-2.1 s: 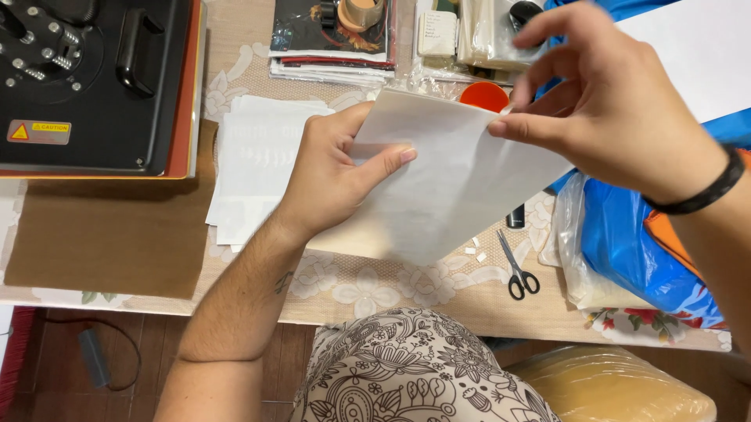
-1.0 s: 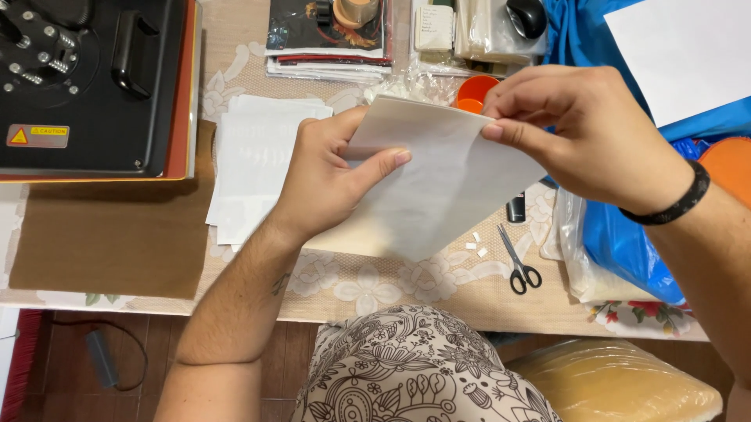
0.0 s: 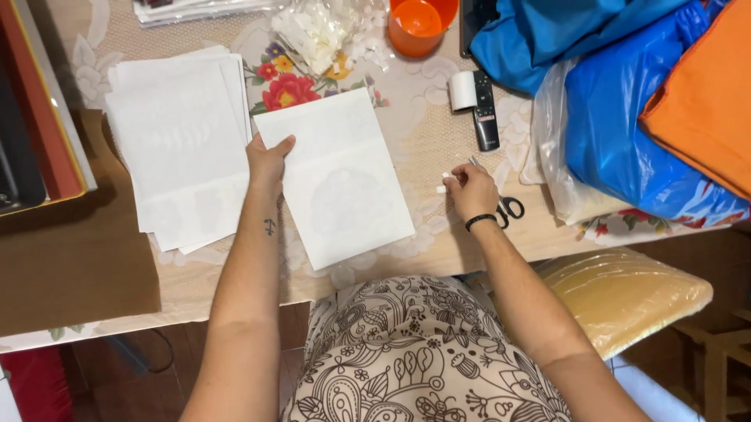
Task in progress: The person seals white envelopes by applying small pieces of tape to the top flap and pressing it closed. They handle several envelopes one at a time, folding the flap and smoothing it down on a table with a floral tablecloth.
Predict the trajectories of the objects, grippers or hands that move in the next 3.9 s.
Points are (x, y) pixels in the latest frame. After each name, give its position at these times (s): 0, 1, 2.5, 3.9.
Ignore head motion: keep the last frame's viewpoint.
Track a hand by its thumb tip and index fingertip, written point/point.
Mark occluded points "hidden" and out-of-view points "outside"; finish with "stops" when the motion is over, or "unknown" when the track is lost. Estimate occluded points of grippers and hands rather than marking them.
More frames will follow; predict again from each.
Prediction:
small piece of tape: (447, 176) (400, 193) (403, 193) (409, 165)
left hand: (295, 134)/(280, 124) (393, 198)/(393, 194) (390, 190)/(396, 194) (306, 210)/(293, 216)
right hand: (444, 182)/(453, 176) (399, 191)/(402, 166) (426, 199)/(419, 200) (393, 208)/(409, 170)

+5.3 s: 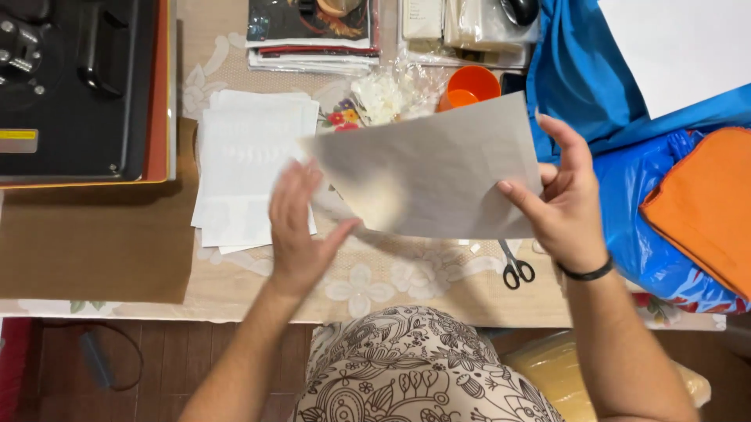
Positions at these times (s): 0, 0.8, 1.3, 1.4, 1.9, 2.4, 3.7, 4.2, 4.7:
white paper sheet with faint print: (432, 173) (411, 166) (416, 195) (412, 188) (400, 212) (393, 216) (398, 213) (390, 215) (375, 220)
small piece of tape: (537, 114) (542, 118) (586, 108) (584, 116) (467, 145) (462, 139) (458, 142) (451, 159) hidden
left hand: (360, 224)/(324, 174) (367, 182)/(360, 173) (369, 187)/(360, 179) (371, 175)/(364, 165) (375, 191)/(379, 180) (368, 195)/(372, 180) (371, 200)/(366, 200) (373, 204)/(375, 194) (344, 184)/(339, 166)
right hand: (497, 184)/(543, 113) (476, 186)/(548, 125) (520, 163)/(597, 122) (518, 169)/(593, 128) (483, 155)/(476, 155) (461, 150)/(465, 151) (458, 148)/(465, 142) (451, 168)/(449, 164) (487, 186)/(498, 160)

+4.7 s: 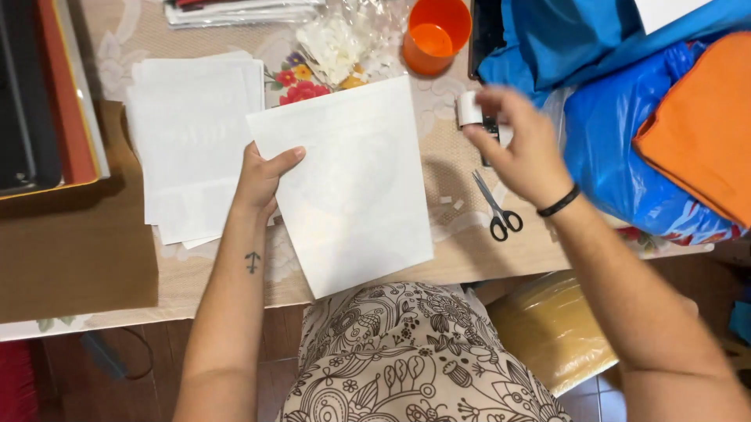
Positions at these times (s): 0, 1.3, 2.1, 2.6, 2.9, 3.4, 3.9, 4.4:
small piece of tape: (446, 200) (409, 195) (403, 203) (408, 210) (430, 196) (434, 202) (416, 169) (412, 170)
left hand: (306, 151)/(297, 130) (399, 199)/(404, 194) (401, 206)/(404, 205) (405, 207)/(410, 210) (401, 172)/(405, 176) (382, 66)/(380, 71) (313, 207)/(292, 211) (326, 202)/(313, 204)
right hand: (466, 133)/(476, 101) (412, 203)/(414, 188) (406, 204)/(404, 196) (412, 205)/(408, 204) (441, 193)/(440, 192) (441, 207)/(440, 196) (398, 206)/(418, 173) (398, 206)/(417, 173)

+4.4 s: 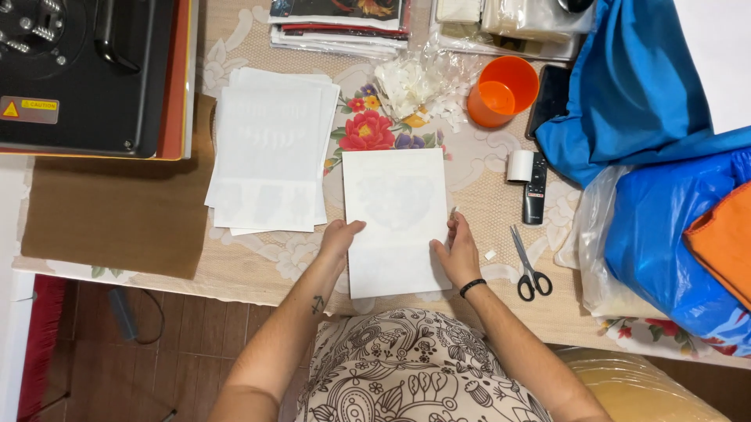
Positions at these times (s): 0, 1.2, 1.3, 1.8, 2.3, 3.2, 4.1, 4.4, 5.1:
white paper sheet with faint print: (397, 222) (384, 194) (384, 194) (389, 194) (389, 191) (400, 187) (378, 174) (406, 219) (399, 213)
small piece of tape: (453, 211) (458, 223) (460, 220) (465, 219) (468, 212) (487, 211) hidden hidden hidden
small piece of tape: (490, 254) (490, 254) (490, 254) (490, 254) (490, 254) hidden (490, 254) (488, 258) (452, 225)
left hand: (365, 222)/(352, 221) (340, 203)/(331, 177) (339, 202)/(330, 177) (345, 203)/(335, 176) (343, 200)/(331, 177) (351, 203)/(338, 181) (350, 171)/(363, 140) (390, 199)/(406, 178) (445, 210)/(451, 231)
right hand: (432, 242)/(457, 215) (464, 223)/(470, 216) (465, 222)/(472, 216) (467, 220)/(475, 215) (468, 210)/(481, 191) (488, 207)/(493, 205) (490, 262)/(494, 251) (482, 262)/(491, 256) (460, 226)/(460, 222)

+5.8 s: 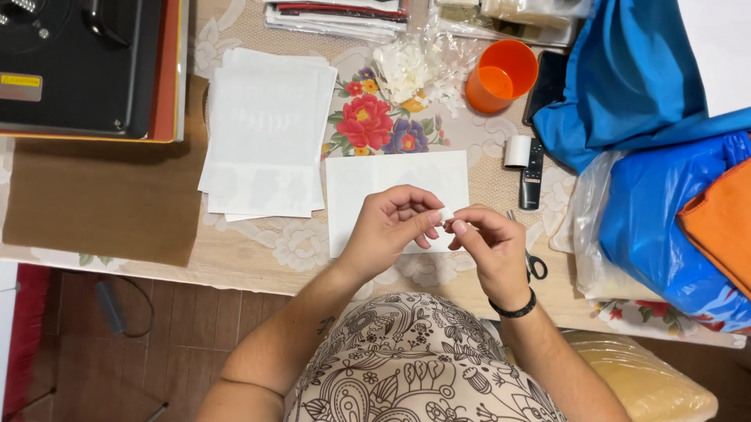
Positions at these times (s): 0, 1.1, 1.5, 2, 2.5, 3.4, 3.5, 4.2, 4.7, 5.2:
white paper sheet with faint print: (397, 199) (397, 199) (397, 199) (397, 199) (397, 199) (394, 204) (394, 204) (401, 186) (415, 115) (389, 118)
small piece of tape: (446, 218) (436, 211) (345, 177) (400, 233) (410, 231) (470, 198) (470, 198) (488, 100) (542, 86) (503, 145)
left hand: (440, 215)/(441, 207) (429, 205)/(433, 208) (338, 180)/(342, 175) (383, 239)/(391, 237) (385, 234)/(405, 231) (342, 218)/(325, 221) (341, 217)/(324, 220) (338, 191)/(340, 163) (330, 178)/(323, 129) (328, 163)/(312, 135)
right hand: (456, 223)/(450, 219) (437, 209)/(436, 216) (439, 131)/(442, 130) (404, 204)/(403, 221) (419, 224)/(410, 227) (448, 229)/(473, 200) (447, 229)/(473, 200) (448, 165)/(495, 98) (502, 137)/(546, 100) (521, 140)/(513, 139)

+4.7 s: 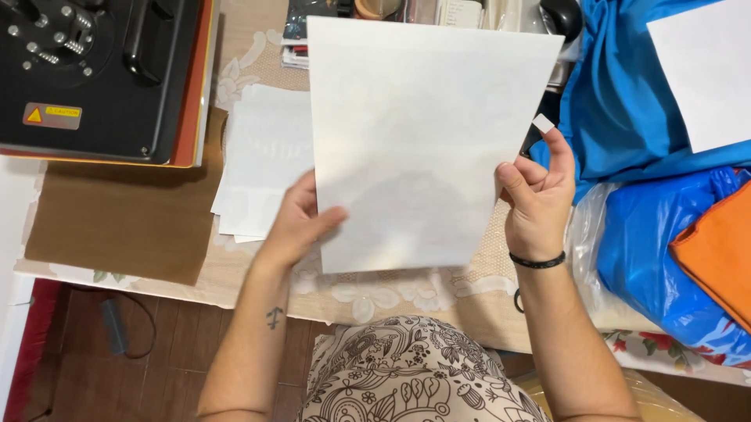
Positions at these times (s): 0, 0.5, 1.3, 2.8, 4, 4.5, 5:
white paper sheet with faint print: (422, 147) (399, 149) (400, 151) (402, 158) (285, 171) (277, 161) (277, 161)
small piece of tape: (542, 123) (505, 176) (503, 171) (512, 175) hidden hidden hidden
left hand: (342, 202)/(337, 158) (341, 189)/(327, 162) (342, 196)/(326, 175) (346, 211)/(332, 187) (237, 225)/(236, 217) (247, 214)/(229, 195) (336, 238)/(342, 220)
right hand: (505, 168)/(546, 135) (522, 172)/(515, 170) (509, 173)/(509, 172) (504, 180)/(504, 175) (341, 175)/(345, 169) (388, 220)/(397, 205) (434, 172)/(443, 157)

